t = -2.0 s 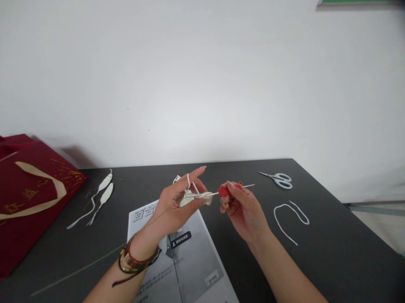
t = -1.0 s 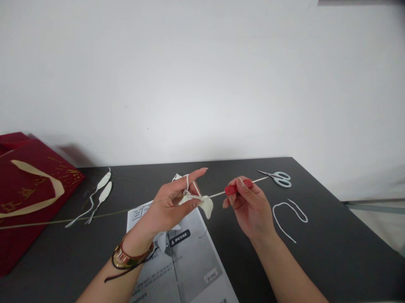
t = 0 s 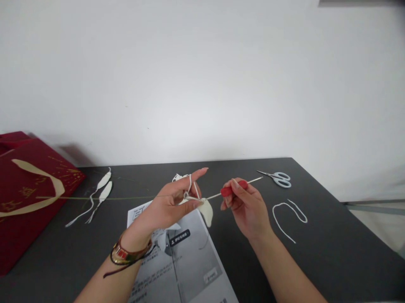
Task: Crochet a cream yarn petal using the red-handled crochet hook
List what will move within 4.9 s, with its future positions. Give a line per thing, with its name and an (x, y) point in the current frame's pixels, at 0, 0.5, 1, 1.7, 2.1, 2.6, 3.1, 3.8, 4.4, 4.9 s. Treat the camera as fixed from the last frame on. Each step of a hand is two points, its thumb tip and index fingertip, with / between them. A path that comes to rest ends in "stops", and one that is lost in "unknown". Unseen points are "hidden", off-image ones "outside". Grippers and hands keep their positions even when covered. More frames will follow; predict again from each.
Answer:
red-handled crochet hook: (232, 189) (221, 191) (222, 193) (218, 189) (227, 195) (226, 209) (231, 198) (236, 200) stops
cream crochet petal on thin wire: (205, 210) (208, 200) (208, 206) (208, 198) (211, 199) (203, 205) (197, 207) (190, 216) (186, 225) (185, 229)
left hand: (202, 202)/(206, 170) (203, 197)/(201, 164) (207, 194)/(202, 165) (205, 188)/(185, 162) (206, 187)/(185, 163) (203, 195)/(200, 165) (198, 196)/(196, 164) (194, 202)/(199, 172) (190, 214)/(203, 186) (193, 220)/(206, 196)
right hand: (233, 181)/(228, 186) (227, 183)/(220, 187) (220, 189)/(215, 189) (224, 187)/(220, 184) (219, 196)/(214, 193) (218, 206)/(212, 202) (226, 199)/(221, 196) (235, 201)/(229, 199) (238, 202)/(231, 202) (239, 202)/(232, 202)

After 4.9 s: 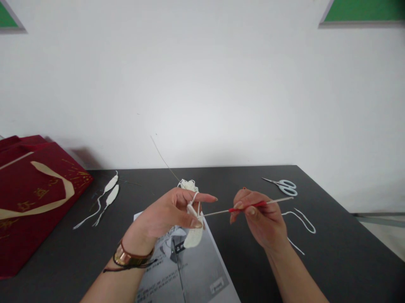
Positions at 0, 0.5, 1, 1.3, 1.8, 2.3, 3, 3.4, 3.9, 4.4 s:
red-handled crochet hook: (247, 207) (248, 210) (236, 202) (229, 194) (232, 195) (237, 195) stops
cream crochet petal on thin wire: (194, 234) (188, 239) (200, 227) (214, 211) (212, 215) (210, 218) (208, 220) stops
left hand: (202, 225)/(214, 201) (197, 228)/(214, 207) (207, 222)/(214, 201) (219, 206)/(218, 182) (217, 206)/(212, 175) (215, 208)/(218, 191) (217, 209)/(218, 195) stops
right hand: (248, 208)/(241, 208) (249, 213)/(242, 213) (239, 194)/(234, 198) (233, 190)/(226, 191) (237, 187)/(230, 191) (242, 186)/(237, 192) (241, 188)/(238, 193) stops

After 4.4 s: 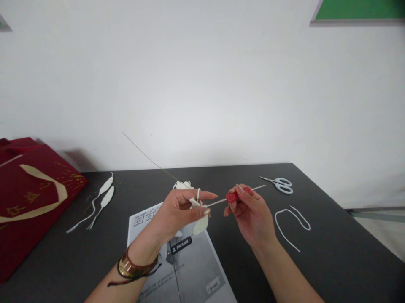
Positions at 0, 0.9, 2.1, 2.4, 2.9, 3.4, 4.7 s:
red-handled crochet hook: (234, 196) (229, 197) (239, 195) (238, 195) (231, 197) (224, 197) (224, 195)
cream crochet petal on thin wire: (201, 222) (204, 221) (205, 216) (205, 217) (208, 219) (206, 218) (211, 205)
left hand: (211, 211)/(213, 196) (212, 210)/(215, 197) (212, 204)/(210, 205) (212, 205)/(211, 207) (214, 210)/(212, 208) (212, 205)/(192, 164) (208, 196)/(187, 167)
right hand: (237, 187)/(234, 193) (234, 189)/(229, 194) (242, 188)/(238, 190) (241, 188)/(238, 191) (237, 189)/(231, 191) (228, 189)/(222, 193) (227, 190)/(219, 190)

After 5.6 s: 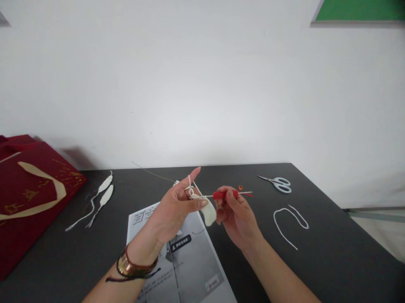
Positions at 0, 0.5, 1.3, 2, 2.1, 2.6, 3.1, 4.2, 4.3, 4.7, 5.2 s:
red-handled crochet hook: (223, 195) (235, 195) (244, 198) (224, 234) (225, 227) (229, 219) (218, 211) (247, 202) (247, 203) (236, 192) (227, 190)
cream crochet petal on thin wire: (208, 212) (210, 218) (207, 218) (201, 198) (204, 195) (202, 188) (205, 191) (205, 209) (205, 213) (210, 205) (209, 193)
left hand: (208, 200)/(198, 169) (211, 207)/(202, 173) (211, 207)/(199, 173) (206, 193)/(187, 168) (206, 191)/(186, 167) (201, 189)/(184, 165) (200, 188)/(185, 161) (206, 206)/(203, 200) (206, 210)/(204, 202) (208, 202)/(207, 177) (207, 195)/(201, 173)
right hand: (228, 189)/(220, 191) (240, 187)/(232, 193) (246, 192)/(237, 199) (216, 229)/(209, 217) (218, 226)/(211, 213) (221, 214)/(215, 209) (219, 218)/(209, 210) (244, 200)/(235, 202) (245, 200)/(235, 202) (241, 183)/(234, 189) (233, 184)/(225, 186)

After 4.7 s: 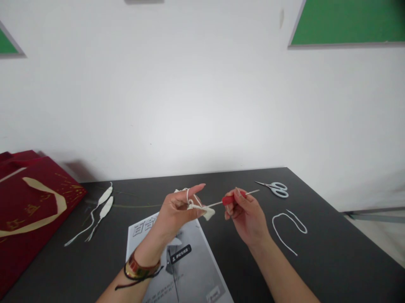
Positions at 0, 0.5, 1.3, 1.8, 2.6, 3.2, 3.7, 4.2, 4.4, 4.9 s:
red-handled crochet hook: (231, 199) (223, 197) (224, 203) (228, 209) (235, 208) (236, 214) (232, 213) (236, 210) (227, 203) (221, 198)
cream crochet petal on thin wire: (207, 212) (206, 201) (204, 202) (205, 210) (195, 219) (188, 234) (190, 222) (188, 229) (194, 225) (206, 215)
left hand: (205, 210)/(203, 185) (204, 202)/(197, 182) (202, 197)/(186, 176) (201, 200)/(198, 180) (194, 208)/(196, 186) (190, 223)/(203, 202) (197, 214)/(201, 196) (194, 220)/(203, 202) (197, 220)/(203, 201) (208, 208)/(208, 189)
right hand: (235, 190)/(230, 195) (228, 191)/(221, 193) (222, 200)/(217, 197) (223, 208)/(220, 204) (233, 209)/(228, 206) (235, 218)/(229, 218) (227, 214)/(222, 213) (233, 210)/(228, 210) (230, 195)/(225, 201) (226, 193)/(219, 195)

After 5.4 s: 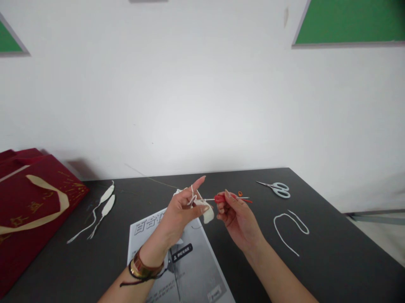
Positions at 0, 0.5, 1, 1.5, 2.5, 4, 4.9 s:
red-handled crochet hook: (221, 198) (222, 199) (227, 199) (229, 213) (227, 201) (224, 233) (218, 225)
cream crochet petal on thin wire: (207, 213) (208, 209) (206, 204) (210, 205) (208, 221) (199, 204) (199, 200)
left hand: (209, 207)/(207, 186) (210, 205)/(210, 194) (208, 203)/(210, 192) (205, 198)/(188, 175) (207, 212)/(204, 193) (202, 202)/(201, 205) (201, 201)/(182, 178)
right hand: (227, 191)/(220, 196) (227, 191)/(220, 196) (227, 193)/(221, 197) (225, 211)/(219, 206) (231, 195)/(225, 200) (217, 232)/(209, 222) (218, 230)/(211, 221)

